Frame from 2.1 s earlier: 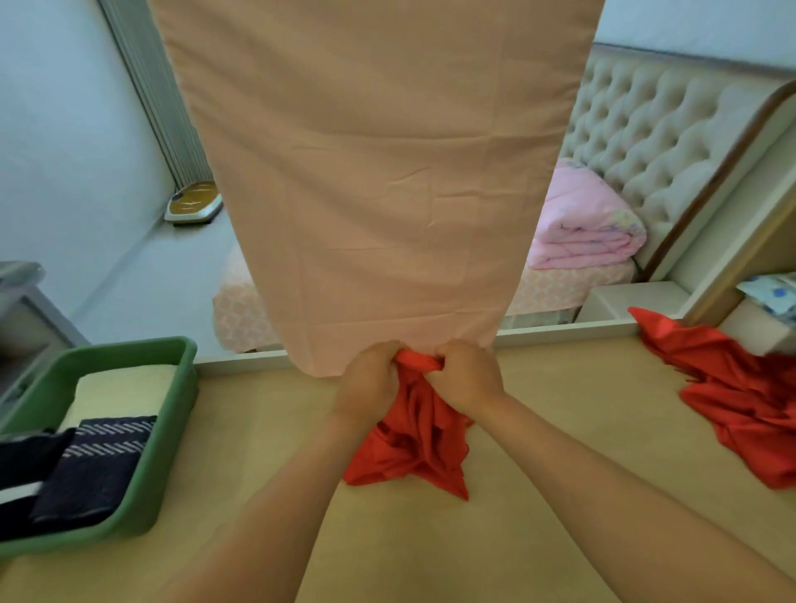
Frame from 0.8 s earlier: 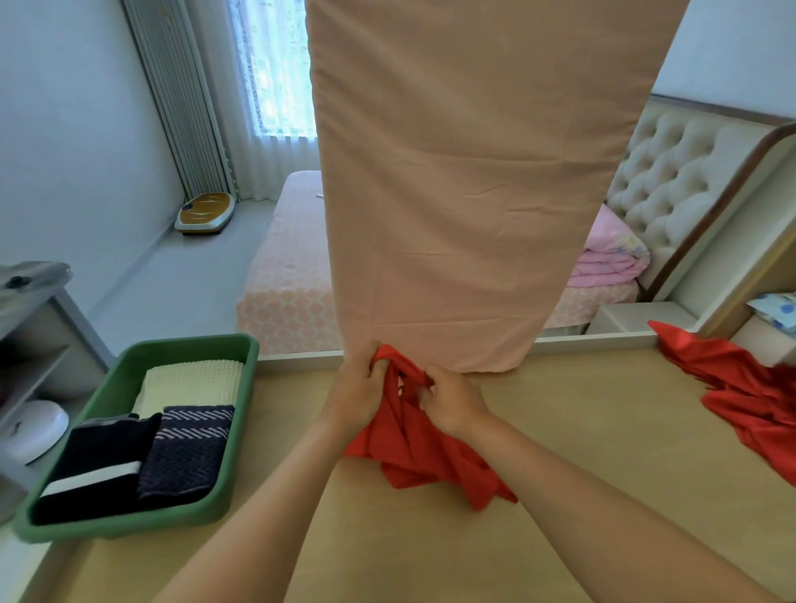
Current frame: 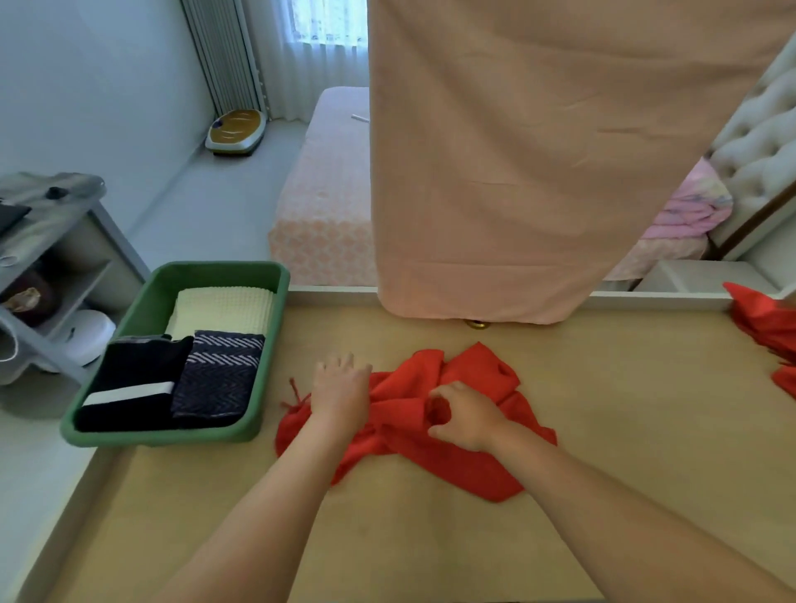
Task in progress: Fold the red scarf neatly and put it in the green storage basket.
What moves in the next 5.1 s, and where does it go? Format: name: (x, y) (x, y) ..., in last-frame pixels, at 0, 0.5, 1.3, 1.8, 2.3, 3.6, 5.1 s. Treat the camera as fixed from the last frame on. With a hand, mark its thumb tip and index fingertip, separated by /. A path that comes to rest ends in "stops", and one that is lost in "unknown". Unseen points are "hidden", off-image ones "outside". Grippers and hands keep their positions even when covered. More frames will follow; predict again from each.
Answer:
red fringed scarf: (408, 420) (438, 408) (515, 393) (496, 394) (500, 380) (500, 385) (650, 403)
left hand: (359, 388)/(365, 370) (415, 381)/(422, 375) (507, 381)/(508, 357) (472, 385)/(473, 371) (491, 375)/(488, 361) (551, 402)/(541, 375) (544, 383)/(546, 376)
right hand: (426, 433)/(428, 394) (467, 397)/(462, 380) (607, 367)/(604, 336) (556, 378)/(542, 373) (538, 388)/(528, 381) (590, 394)/(586, 369) (700, 414)/(683, 411)

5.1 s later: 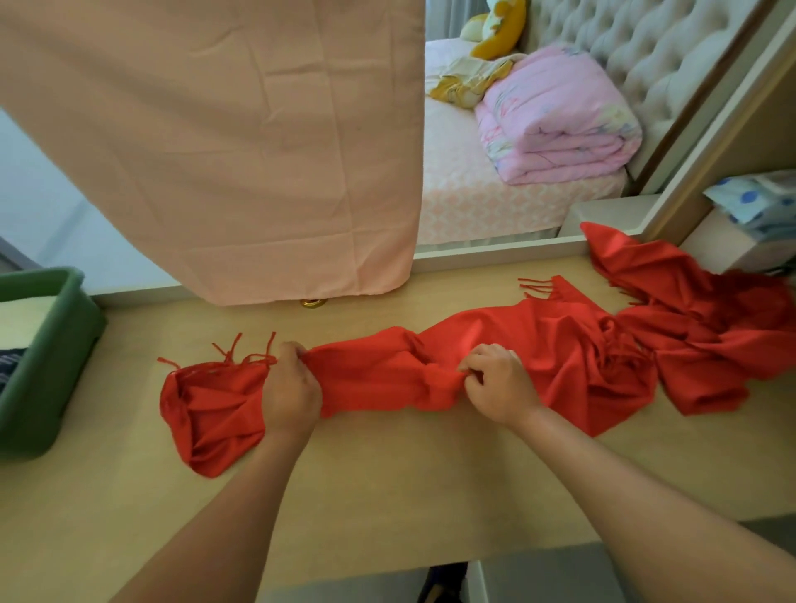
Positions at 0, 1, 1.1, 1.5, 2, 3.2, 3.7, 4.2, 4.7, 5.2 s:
red fringed scarf: (417, 370) (409, 421) (406, 402) (422, 400) (434, 400) (291, 410) (334, 387) (342, 395) (310, 383) (297, 403)
left hand: (298, 364)/(305, 356) (310, 380)/(314, 372) (289, 370)/(291, 356) (401, 399)/(393, 352) (291, 379)/(306, 361) (100, 358)/(120, 334) (158, 430)/(168, 427) (190, 409)/(193, 377) (155, 471)/(160, 454) (154, 461)/(160, 465)
right hand: (468, 376)/(457, 375) (437, 384)/(431, 355) (438, 369)/(436, 341) (437, 370)/(444, 333) (374, 359)/(357, 343) (266, 329)/(271, 323) (245, 429)/(247, 401) (269, 409)/(272, 380) (262, 477)/(267, 463) (258, 454)/(265, 464)

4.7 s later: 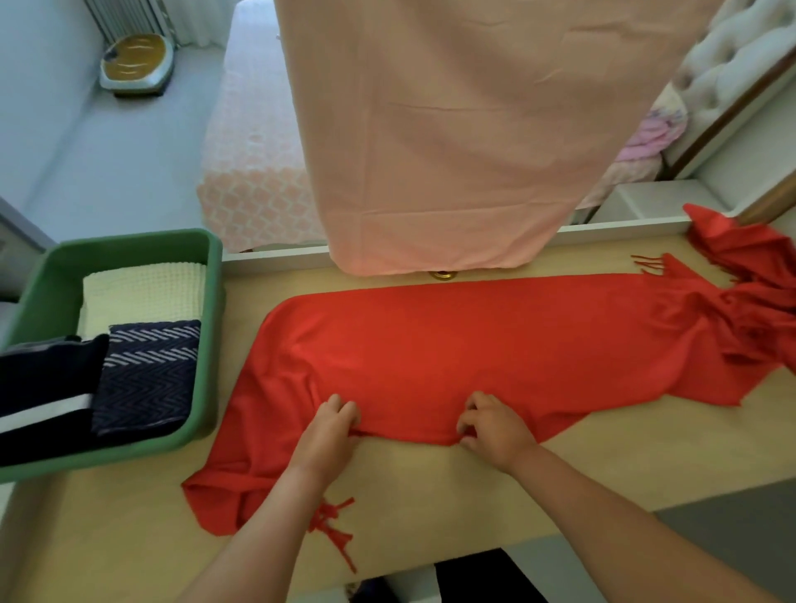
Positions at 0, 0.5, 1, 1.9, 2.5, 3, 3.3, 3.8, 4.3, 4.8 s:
red fringed scarf: (479, 354) (478, 374) (492, 362) (518, 384) (542, 375) (533, 376) (533, 376) (493, 384) (521, 383) (580, 372)
left hand: (348, 445)/(353, 428) (361, 435)/(354, 439) (533, 404)/(538, 392) (670, 417)/(654, 359) (635, 376)/(622, 340) (521, 347)/(505, 324) (373, 397)/(357, 372) (217, 490)/(185, 459) (270, 435)/(280, 413) (399, 340)/(413, 319)
right hand: (460, 446)/(457, 432) (463, 424)/(466, 433) (645, 406)/(625, 401) (695, 385)/(688, 349) (657, 352)/(642, 323) (560, 350)/(543, 334) (429, 390)/(412, 372) (256, 499)/(244, 446) (293, 425)/(293, 423) (461, 376)/(471, 392)

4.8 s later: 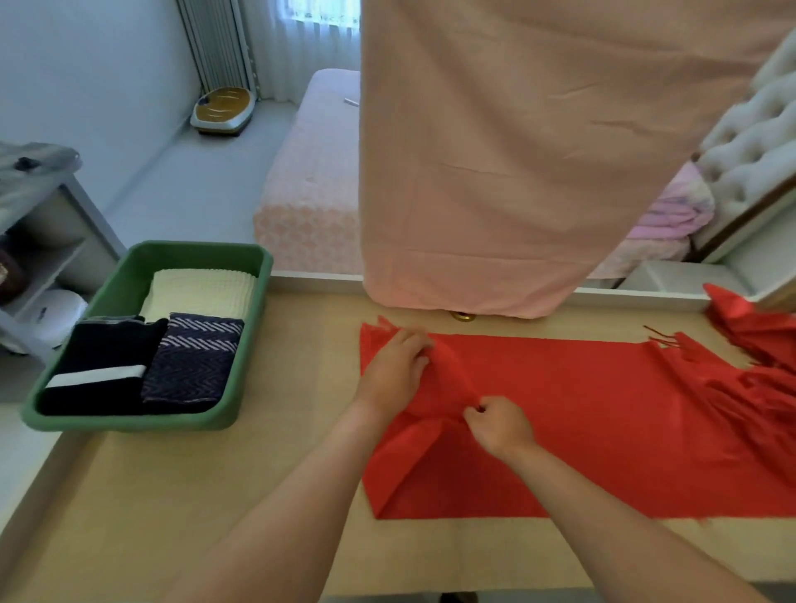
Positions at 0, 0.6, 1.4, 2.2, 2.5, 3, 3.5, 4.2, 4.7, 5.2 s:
red fringed scarf: (585, 425) (574, 424) (586, 434) (575, 433) (582, 425) (593, 444) (582, 417) (576, 429) (570, 419) (587, 415)
left hand: (414, 362)/(429, 345) (428, 476)/(408, 459) (368, 483)/(388, 494) (438, 418)/(425, 397) (454, 396)/(436, 357) (461, 353)/(467, 330) (432, 365)/(417, 348) (398, 342)/(397, 340) (385, 329)/(386, 332) (417, 368)/(410, 349)
right hand: (467, 407)/(475, 425) (479, 466)/(469, 453) (479, 464)/(488, 470) (461, 392)/(464, 367) (493, 355)/(493, 351) (589, 355)/(593, 351) (523, 369)/(520, 352) (544, 347)/(540, 342) (543, 328)/(547, 329) (531, 370)/(523, 349)

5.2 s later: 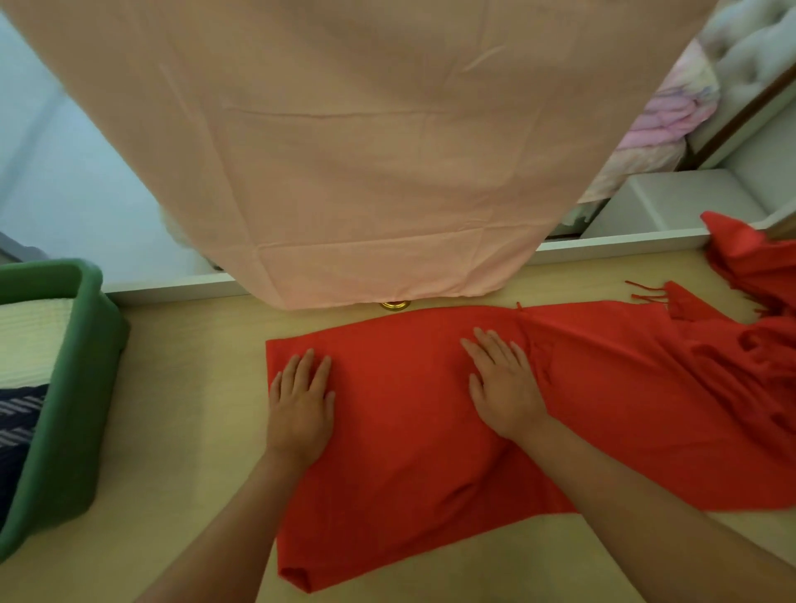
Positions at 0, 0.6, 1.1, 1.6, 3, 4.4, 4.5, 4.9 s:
red fringed scarf: (553, 410) (553, 413) (539, 422) (563, 435) (557, 427) (539, 420) (544, 418) (515, 428)
left hand: (329, 393)/(322, 364) (337, 549)/(341, 532) (277, 560)/(300, 541) outside/(287, 587) outside/(486, 578) (373, 377)/(366, 362) (367, 379)/(354, 363) (357, 379)/(317, 348)
right hand: (475, 376)/(467, 346) (447, 485)/(439, 473) (438, 477)/(434, 463) (493, 504)/(476, 483) (590, 586)/(568, 552) (523, 305)/(518, 303) (528, 305)/(521, 302) (486, 354)/(497, 326)

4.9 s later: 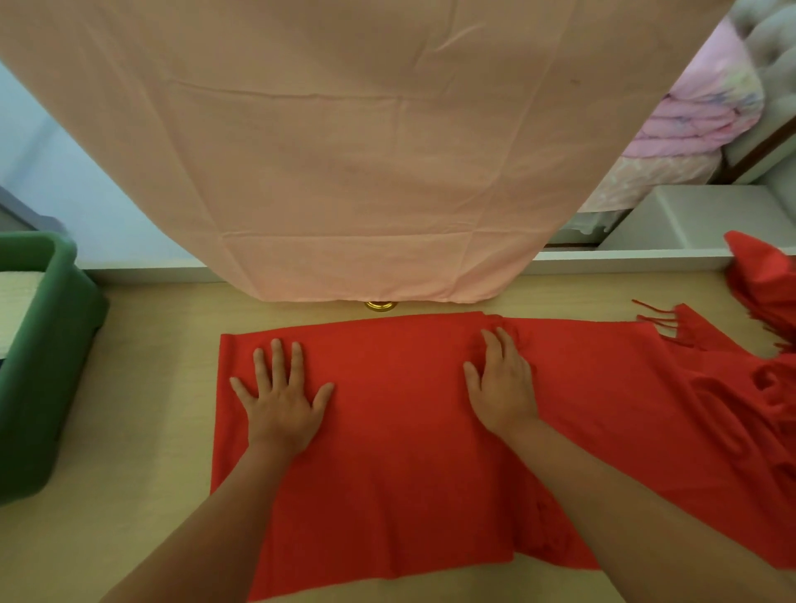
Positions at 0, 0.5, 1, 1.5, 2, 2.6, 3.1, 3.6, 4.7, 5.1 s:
red fringed scarf: (498, 445) (532, 424) (500, 421) (450, 435) (410, 461) (410, 461) (433, 456) (452, 436) (589, 458) (454, 469)
left hand: (328, 381)/(291, 344) (334, 404)/(314, 362) (259, 535)/(249, 484) (224, 561)/(215, 487) (282, 508)/(276, 464) (646, 506)/(637, 465) (684, 482)/(687, 443) (722, 430)/(719, 409) outside (625, 340)/(656, 339)
right hand: (469, 366)/(484, 337) (446, 421)/(446, 378) (395, 520)/(406, 461) (349, 591)/(363, 513) (401, 554)/(401, 502) (770, 521)/(723, 470) (795, 513)/(790, 495) outside outside (740, 446)/(762, 455)

